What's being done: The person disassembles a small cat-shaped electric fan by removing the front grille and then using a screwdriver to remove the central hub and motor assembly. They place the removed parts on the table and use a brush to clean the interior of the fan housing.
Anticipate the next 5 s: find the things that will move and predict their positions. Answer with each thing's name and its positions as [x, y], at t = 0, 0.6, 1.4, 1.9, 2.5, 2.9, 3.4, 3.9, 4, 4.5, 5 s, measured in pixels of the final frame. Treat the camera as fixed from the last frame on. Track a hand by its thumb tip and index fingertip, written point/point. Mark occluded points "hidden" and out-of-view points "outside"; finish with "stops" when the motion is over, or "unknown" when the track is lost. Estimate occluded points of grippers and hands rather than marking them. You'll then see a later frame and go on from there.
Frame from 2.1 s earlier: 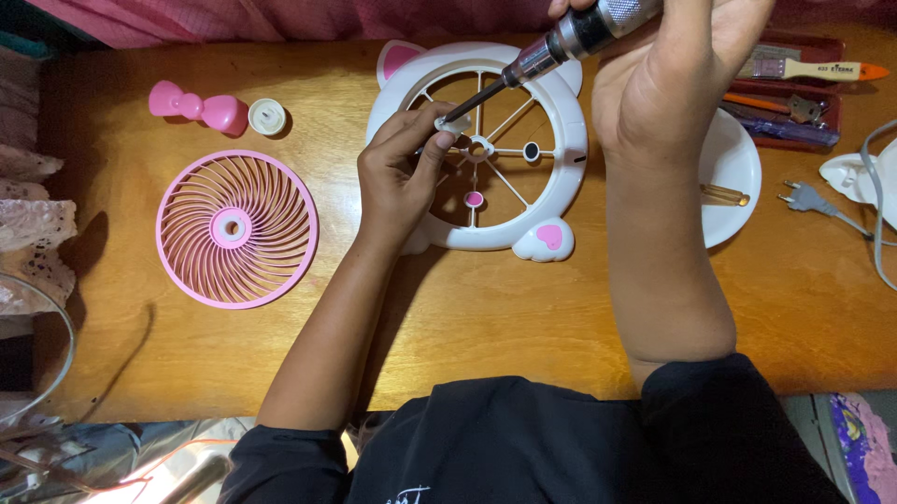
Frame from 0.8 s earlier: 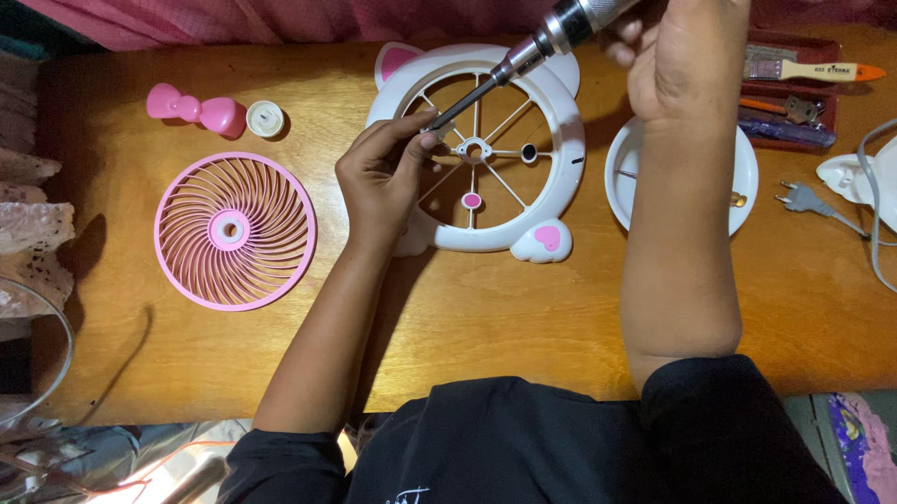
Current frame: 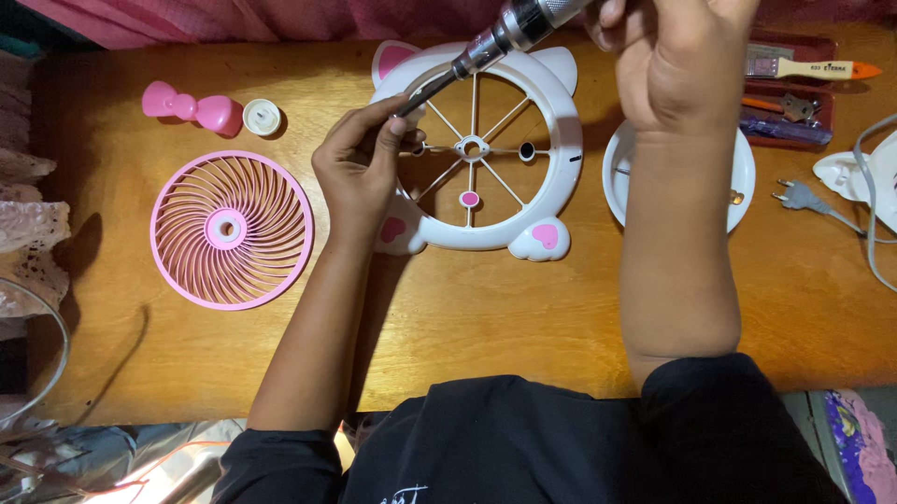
large silver impact screwdriver: [524, 24] [575, 17] [843, 37] [824, 55] [757, 70] [748, 67] [768, 58] [818, 70] [830, 73] [840, 87] [826, 79]
small white plastic hub: [409, 123] [440, 138] [520, 117] [665, 105] [637, 113] [656, 156] [672, 153] [712, 77] [719, 62] outside hidden
left hand: [402, 117]/[405, 97] [427, 135]/[421, 132] [506, 110]/[508, 100] [642, 104]/[650, 88] [621, 109]/[625, 97] [643, 148]/[647, 138] [659, 147]/[659, 135] [600, 60]/[621, 55] [614, 55]/[639, 49] [723, 57]/[763, 19] [713, 65]/[751, 36]
right hand: outside outside outside outside outside/[892, 37] outside/[879, 30] outside outside outside outside outside

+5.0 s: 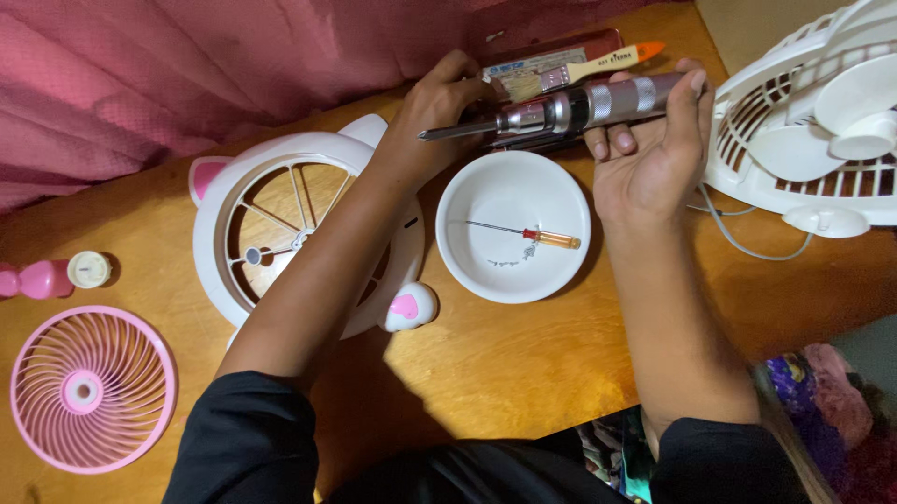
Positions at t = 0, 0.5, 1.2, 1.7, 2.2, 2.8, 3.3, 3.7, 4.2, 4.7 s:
large silver impact screwdriver: [568, 109] [557, 106] [540, 93] [521, 114] stops
small white plastic hub: hidden hidden [399, 128] [434, 159] [440, 164] [403, 190] [449, 192] [455, 199] [447, 194] [399, 173]
small amber-handled screwdriver: [527, 234] [527, 234] [527, 234] [527, 234] [519, 233] [517, 204] [507, 169] [526, 163] [521, 158] [492, 174]
left hand: [486, 119]/[500, 90] [409, 120]/[425, 88] [403, 136]/[401, 110] [433, 165]/[427, 138] [437, 176]/[427, 141] [402, 197]/[401, 169] [450, 201]/[448, 174] [456, 210]/[453, 183] [445, 203]/[443, 176] [399, 182]/[386, 154]
right hand: [710, 73]/[681, 61] [672, 68]/[656, 64] [597, 63]/[616, 48] [585, 86]/[606, 66] [527, 242]/[532, 226] [521, 216]/[516, 195] [522, 177]/[513, 168] [531, 158]/[528, 147] [523, 168]/[519, 144] [489, 180]/[479, 162]

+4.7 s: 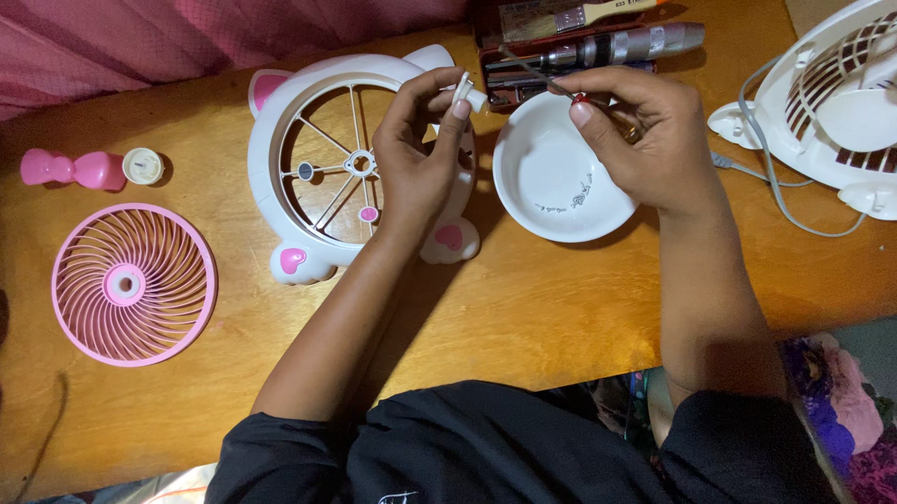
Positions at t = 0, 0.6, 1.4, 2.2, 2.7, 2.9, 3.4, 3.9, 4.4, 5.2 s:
small white plastic hub: [467, 94] [457, 96] [457, 100] [456, 100] [453, 98] [455, 99] [490, 116] [519, 128] [525, 135] [527, 136]
small amber-handled screwdriver: [576, 97] [554, 110] [539, 119] [538, 119] [540, 114] [543, 111] [570, 128] [599, 141] [586, 144] [575, 149]
left hand: [466, 104]/[457, 71] [457, 109]/[444, 75] [457, 111]/[446, 80] [454, 113]/[445, 83] [451, 109]/[442, 81] [455, 110]/[446, 83] [486, 123]/[483, 99] [515, 136]/[513, 111] [520, 139]/[520, 116] [522, 141]/[523, 116]
right hand: [569, 105]/[560, 85] [552, 114]/[547, 106] [540, 123]/[533, 114] [543, 120]/[526, 116] [538, 123]/[535, 112] [550, 125]/[541, 103] [577, 143]/[575, 131] [605, 159]/[598, 141] [591, 146]/[576, 148] [565, 163]/[585, 154]

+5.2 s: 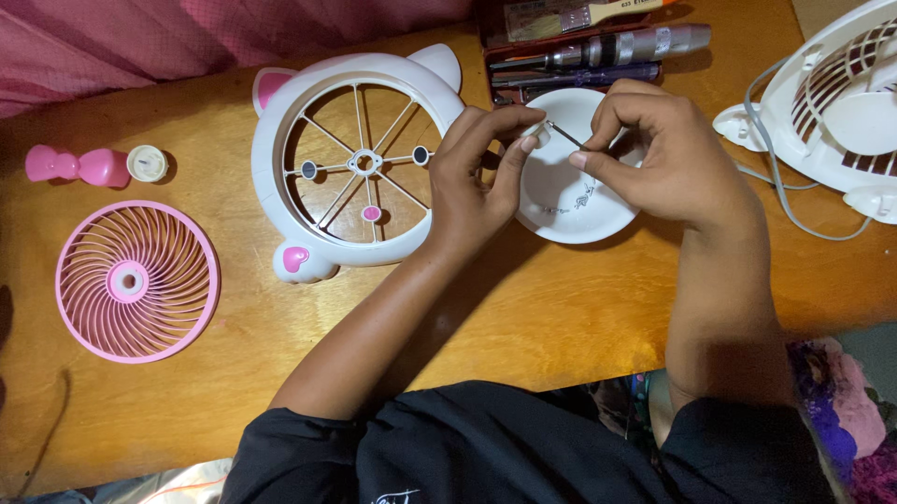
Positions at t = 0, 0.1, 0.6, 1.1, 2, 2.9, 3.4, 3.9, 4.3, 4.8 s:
small white plastic hub: [537, 134] [536, 136] [534, 139] [531, 138] [502, 134] [253, 183] [172, 180] [167, 180] stops
small amber-handled screwdriver: [586, 148] [591, 147] [585, 147] [612, 150] [582, 169] [309, 174] [187, 178] [167, 191] [157, 159] [358, 99]
left hand: [532, 140]/[533, 114] [534, 139]/[534, 114] [533, 141]/[536, 119] [532, 140]/[534, 117] [502, 146]/[503, 111] [209, 183]/[212, 159] [178, 221]/[158, 198] [198, 227]/[155, 193] [198, 225]/[161, 183] [263, 240]/[251, 194]
right hand: [574, 162]/[595, 153] [574, 157]/[596, 149] [572, 160]/[573, 143] [579, 154]/[591, 146] [511, 146]/[522, 118] [267, 177]/[260, 155] [206, 176]/[185, 161] [190, 190]/[176, 174] [200, 177]/[202, 165] [398, 109]/[376, 78]

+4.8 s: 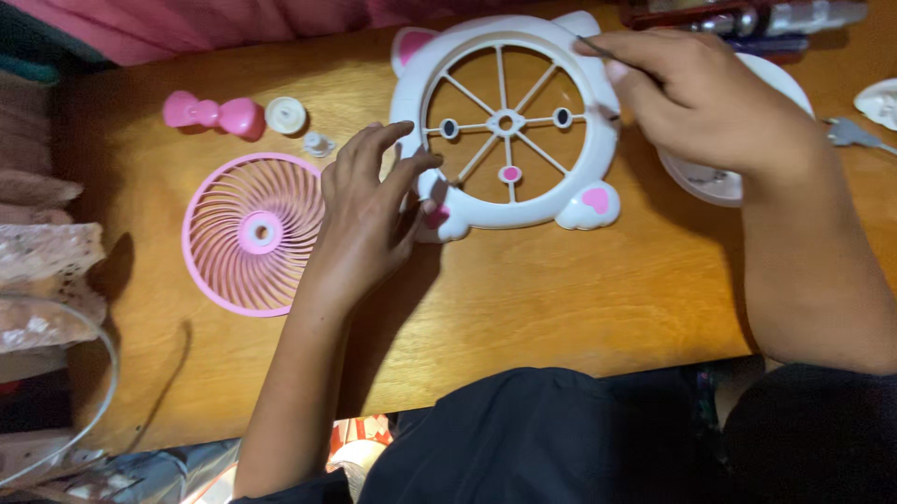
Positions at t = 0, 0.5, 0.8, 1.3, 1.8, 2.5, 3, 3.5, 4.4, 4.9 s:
small amber-handled screwdriver: [611, 57] [748, 132] [783, 149] [772, 154] stops
paintbrush with orange-tipped handle: outside outside outside outside outside outside [646, 2] outside [514, 8] [512, 41]
left hand: [433, 211]/[436, 162] [548, 231]/[586, 167] [626, 176]/[644, 132] [700, 124]/[700, 76] [687, 101]/[673, 78] [548, 157]/[551, 110] [524, 151]/[524, 121] [524, 172]/[517, 158] [506, 169]/[521, 149] [509, 167]/[519, 152]
right hand: [617, 73]/[589, 39] [744, 140]/[736, 121] [758, 114]/[770, 88] outside outside outside outside outside outside [497, 56]/[499, 33]

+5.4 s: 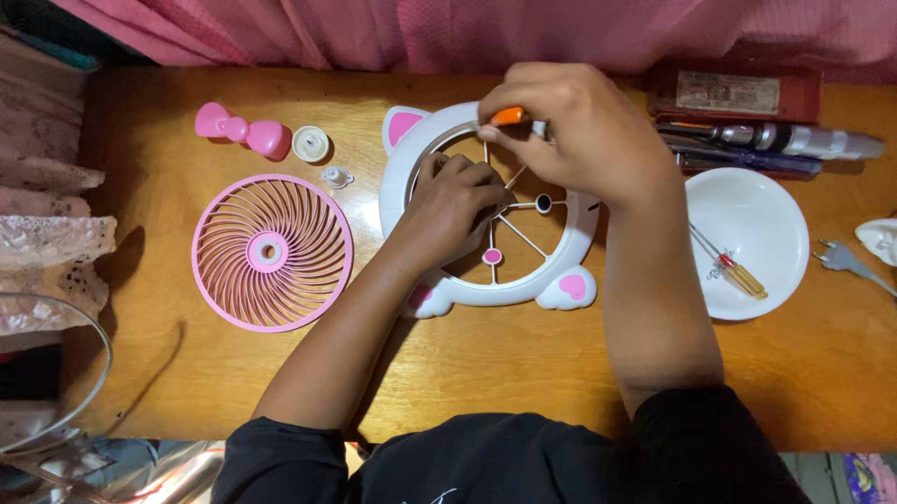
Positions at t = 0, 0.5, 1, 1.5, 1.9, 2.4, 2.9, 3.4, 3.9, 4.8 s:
paintbrush with orange-tipped handle: [516, 120] [520, 122] [543, 123] [519, 213] [496, 232] [480, 231] [475, 129] [533, 103] [469, 120] [466, 110]
left hand: [495, 216]/[504, 205] [492, 218]/[505, 205] [495, 215]/[506, 203] [488, 215]/[501, 191] [499, 201]/[506, 148] [425, 170]/[434, 135] [407, 190]/[433, 136] [446, 193]/[429, 137] [422, 193]/[414, 131] [426, 192]/[414, 130]
right hand: [485, 134]/[490, 114] [502, 133]/[507, 120] [522, 130]/[531, 118] [504, 207]/[526, 202] [482, 237]/[494, 219] [469, 227]/[467, 222] [471, 132]/[467, 122] [511, 111]/[518, 104] [465, 121]/[469, 109] [461, 107]/[464, 103]

